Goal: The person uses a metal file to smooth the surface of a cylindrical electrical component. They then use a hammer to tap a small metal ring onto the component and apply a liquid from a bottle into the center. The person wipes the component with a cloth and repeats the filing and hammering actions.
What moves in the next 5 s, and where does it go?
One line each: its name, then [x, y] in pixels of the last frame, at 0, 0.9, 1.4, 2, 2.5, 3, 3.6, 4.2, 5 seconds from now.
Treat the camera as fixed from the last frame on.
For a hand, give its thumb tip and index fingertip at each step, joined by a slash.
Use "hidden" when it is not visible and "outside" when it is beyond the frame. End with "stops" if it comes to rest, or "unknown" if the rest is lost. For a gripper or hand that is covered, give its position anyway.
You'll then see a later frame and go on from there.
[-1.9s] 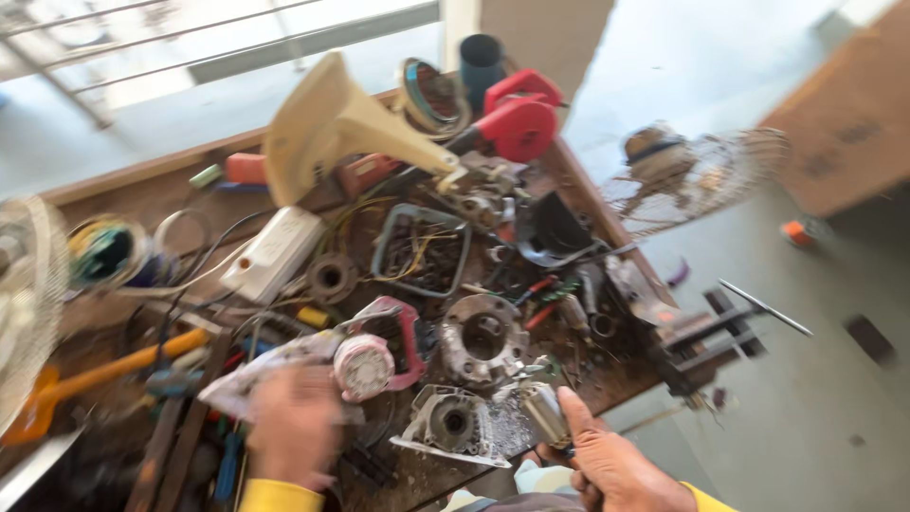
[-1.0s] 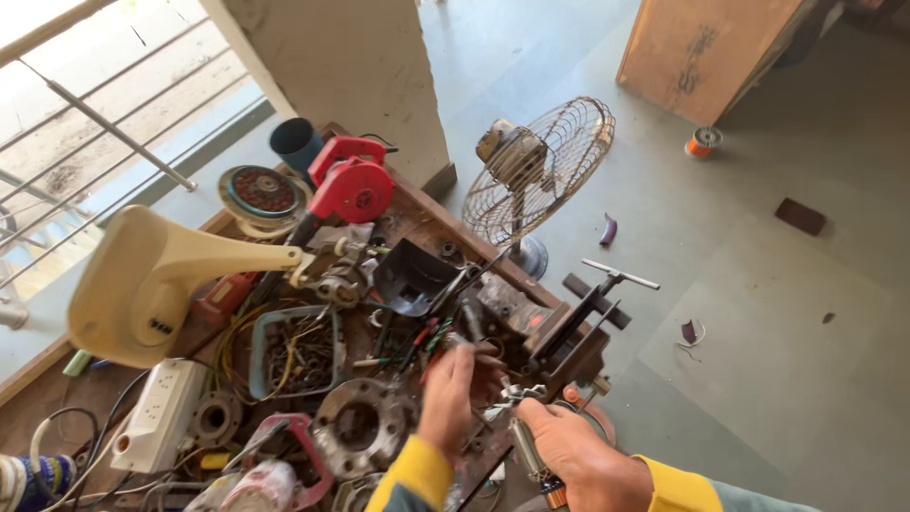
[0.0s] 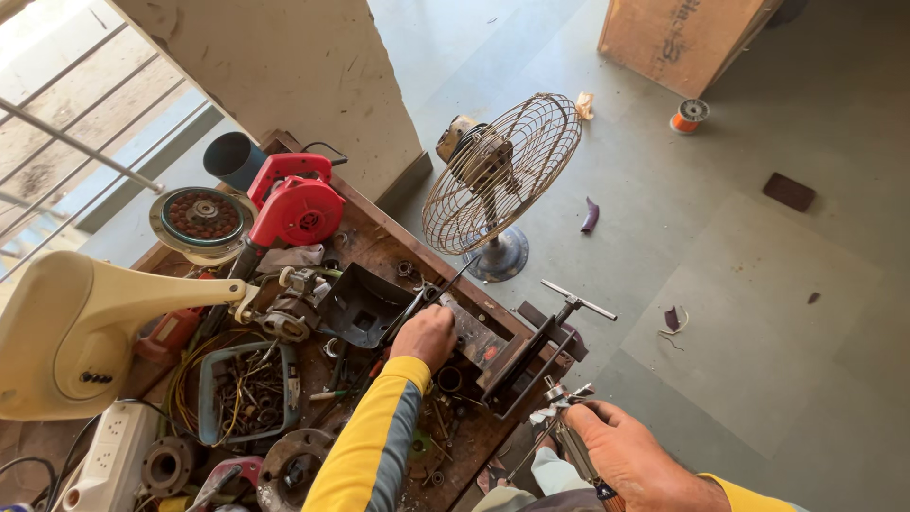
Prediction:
motor armature with metal fan: [577, 445] [544, 446] [532, 458] [523, 458] [521, 463] [517, 461] [519, 461] [506, 465] [510, 469]
left hand: [449, 326]/[444, 322] [489, 403]/[491, 380] [472, 422]/[501, 402] [462, 422]/[504, 415] [466, 421]/[474, 411] [462, 424]/[469, 414] [476, 410]/[485, 409] [466, 395]/[471, 391] [473, 387]/[482, 390]
right hand: [565, 409]/[557, 417] [541, 415]/[536, 412] [526, 420]/[517, 425] [517, 435]/[514, 436] [516, 437]/[513, 438] [513, 435]/[512, 434] [513, 434]/[510, 430] [514, 414]/[504, 445] [510, 390]/[497, 413]

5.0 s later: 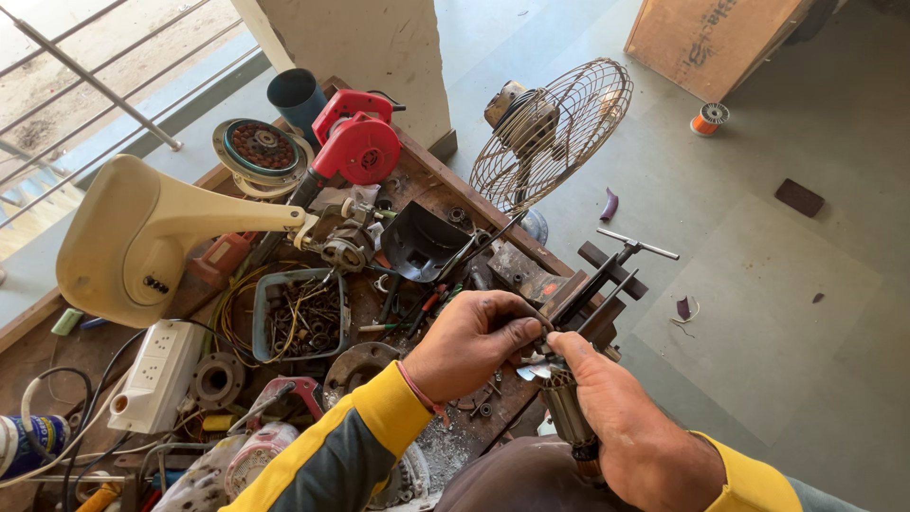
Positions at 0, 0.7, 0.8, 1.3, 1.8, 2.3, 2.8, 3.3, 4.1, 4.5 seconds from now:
motor armature with metal fan: [566, 412] [597, 409] [607, 408] [648, 403] [657, 389] [603, 420] [594, 439] [597, 447] [585, 454] [569, 473]
small metal ring: hidden hidden hidden hidden hidden [558, 342] [553, 350] [557, 359] [541, 366] [503, 403]
left hand: [538, 325]/[542, 332] [553, 311]/[564, 315] [538, 295]/[548, 297] [533, 279]/[524, 263] [539, 280]/[536, 273] [542, 335]/[556, 329] [539, 346]/[554, 339] [546, 358]/[560, 352] [524, 364]/[544, 359] [491, 404]/[505, 396]
right hand: [568, 335]/[551, 360] [592, 331]/[573, 360] [598, 332]/[580, 359] [644, 332]/[624, 361] [647, 315]/[629, 356] [590, 337]/[567, 371] [584, 356]/[559, 387] [584, 360]/[557, 391] [565, 364]/[545, 396] [527, 391]/[517, 430]

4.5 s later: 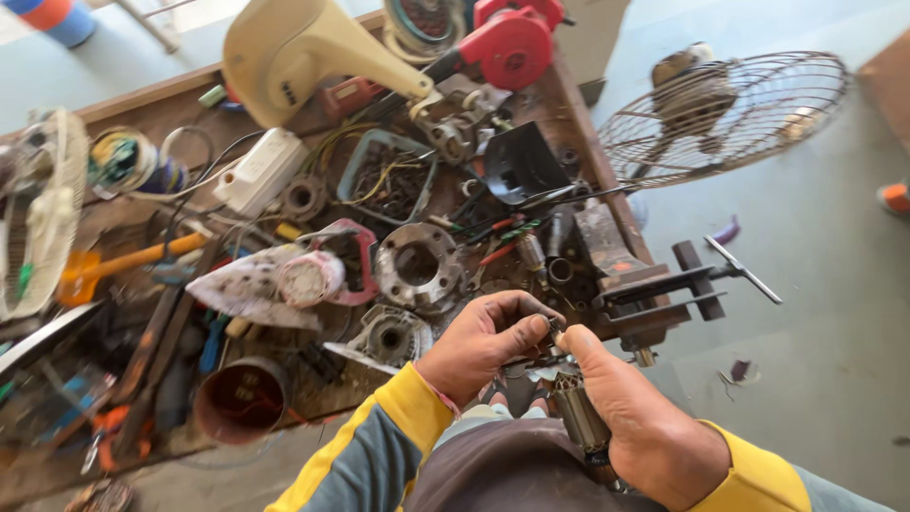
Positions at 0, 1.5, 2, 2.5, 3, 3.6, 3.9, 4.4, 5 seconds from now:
motor armature with metal fan: [579, 415] [419, 417] [389, 415] [380, 417] [380, 419] [385, 422] [390, 423] [385, 434] [388, 425]
hammer with blue head: [168, 296] [198, 288] [89, 323] [55, 304] [86, 306] [83, 303] [104, 299] [115, 343] [146, 333]
left hand: [543, 323]/[556, 324] [215, 290]/[207, 307] [191, 342]/[215, 338] [209, 320]/[235, 310] [222, 317]/[235, 313] [216, 316]/[228, 313] [226, 316]/[232, 315] [231, 328]/[236, 325] [236, 329]/[241, 326]
right hand: [573, 332]/[547, 360] [414, 345]/[408, 370] [371, 341]/[376, 371] [365, 343]/[368, 367] [366, 345]/[361, 370] [373, 349]/[368, 369] [382, 347]/[375, 369] [381, 345]/[373, 371] [387, 349]/[384, 370]

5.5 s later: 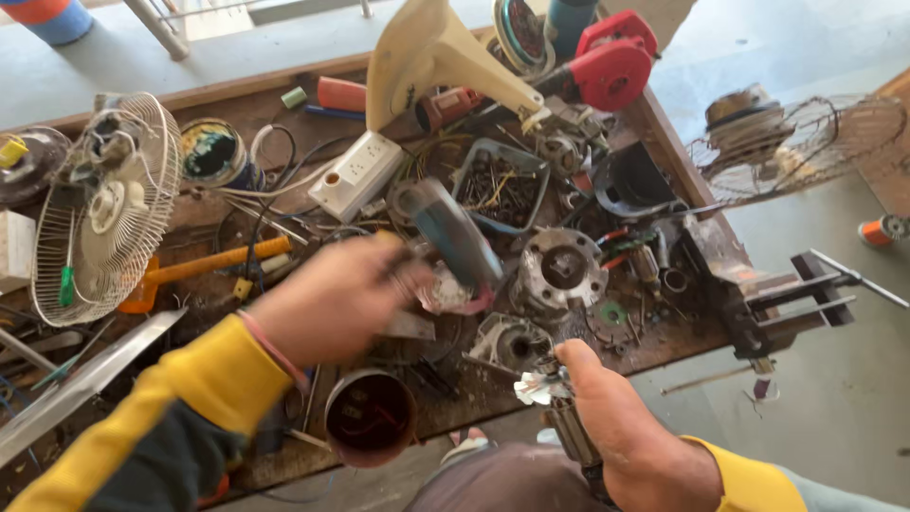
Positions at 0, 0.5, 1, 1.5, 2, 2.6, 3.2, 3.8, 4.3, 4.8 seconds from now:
motor armature with metal fan: [572, 428] [565, 427] [570, 440] [576, 423] [561, 436] [571, 422] [565, 420] [566, 423] [553, 427] [551, 424]
hammer with blue head: [431, 249] [416, 225] [491, 325] [462, 284] [427, 253] [459, 301] [414, 303] [279, 316] [272, 312] [272, 312]
left hand: [441, 287]/[419, 292] [423, 286]/[413, 293] [471, 330]/[449, 328] [453, 318]/[435, 316] [444, 298]/[431, 296] [451, 333]/[443, 325] [403, 328]/[396, 314] [352, 316]/[344, 295] [518, 353]/[523, 342] [516, 347]/[517, 338]
right hand: [568, 352]/[544, 376] [567, 342]/[563, 364] [562, 337]/[529, 372] [565, 346]/[542, 382] [564, 344]/[539, 371] [571, 340]/[541, 365] [571, 336]/[544, 364] [567, 343]/[540, 366] [550, 346]/[539, 362] [552, 343]/[539, 366]

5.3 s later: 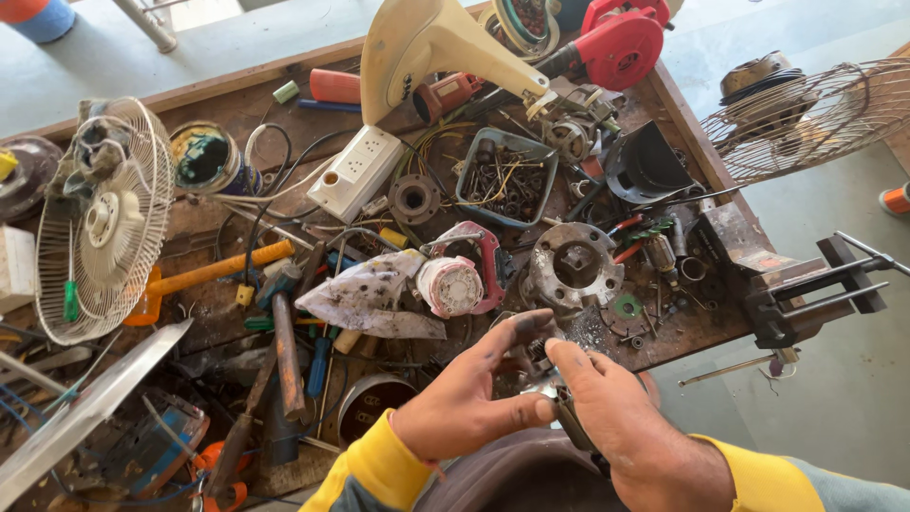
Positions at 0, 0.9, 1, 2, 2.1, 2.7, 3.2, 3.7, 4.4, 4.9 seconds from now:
motor armature with metal fan: [572, 418] [480, 395] [496, 402] [525, 360] [522, 360] [523, 365] [517, 396] [389, 500] outside outside
stained white cloth: [364, 294] [364, 294] [364, 294] [423, 326] [429, 321] [440, 325] [393, 349] [365, 337] stops
small metal ring: [524, 371] [476, 389] [493, 401] [494, 367] [492, 363] [500, 382] [508, 400] [384, 504] outside outside
left hand: [550, 408]/[555, 319] [510, 440]/[420, 337] [514, 456]/[439, 347] [445, 366]/[448, 357] [458, 367]/[460, 356] [464, 367]/[469, 370] [389, 407]/[381, 400] outside outside outside
right hand: [562, 345]/[550, 368] [489, 445]/[473, 389] [493, 408]/[472, 387] [537, 380]/[533, 361] [530, 379]/[532, 356] [538, 379]/[532, 365] [520, 428]/[500, 398] [358, 461]/[343, 492] outside/[213, 492] outside

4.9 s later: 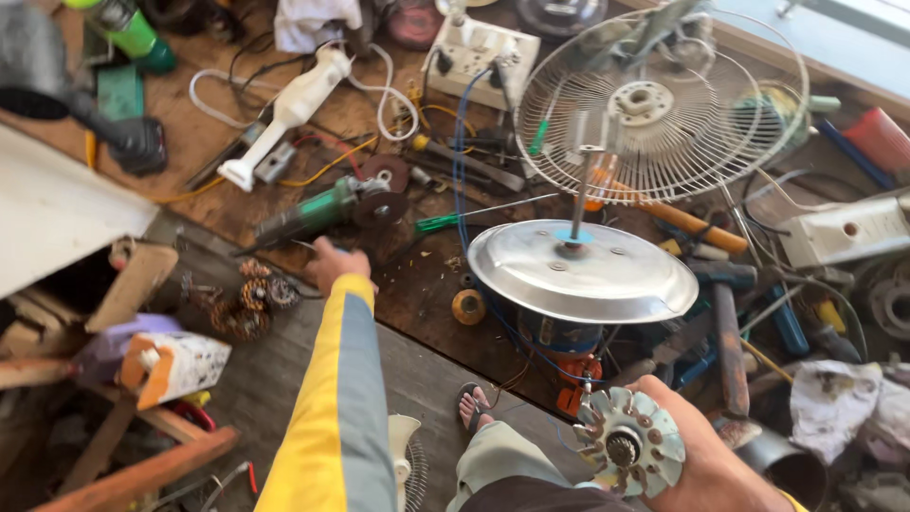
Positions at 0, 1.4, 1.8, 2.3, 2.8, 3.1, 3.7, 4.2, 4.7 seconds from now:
motor armature with metal fan: [630, 444] outside outside outside outside outside outside outside outside
small metal ring: [623, 448] outside outside outside outside outside outside outside outside
left hand: [358, 250]/[328, 242] outside outside outside outside outside outside outside outside
right hand: [640, 483]/[645, 447] outside outside outside outside outside outside outside outside

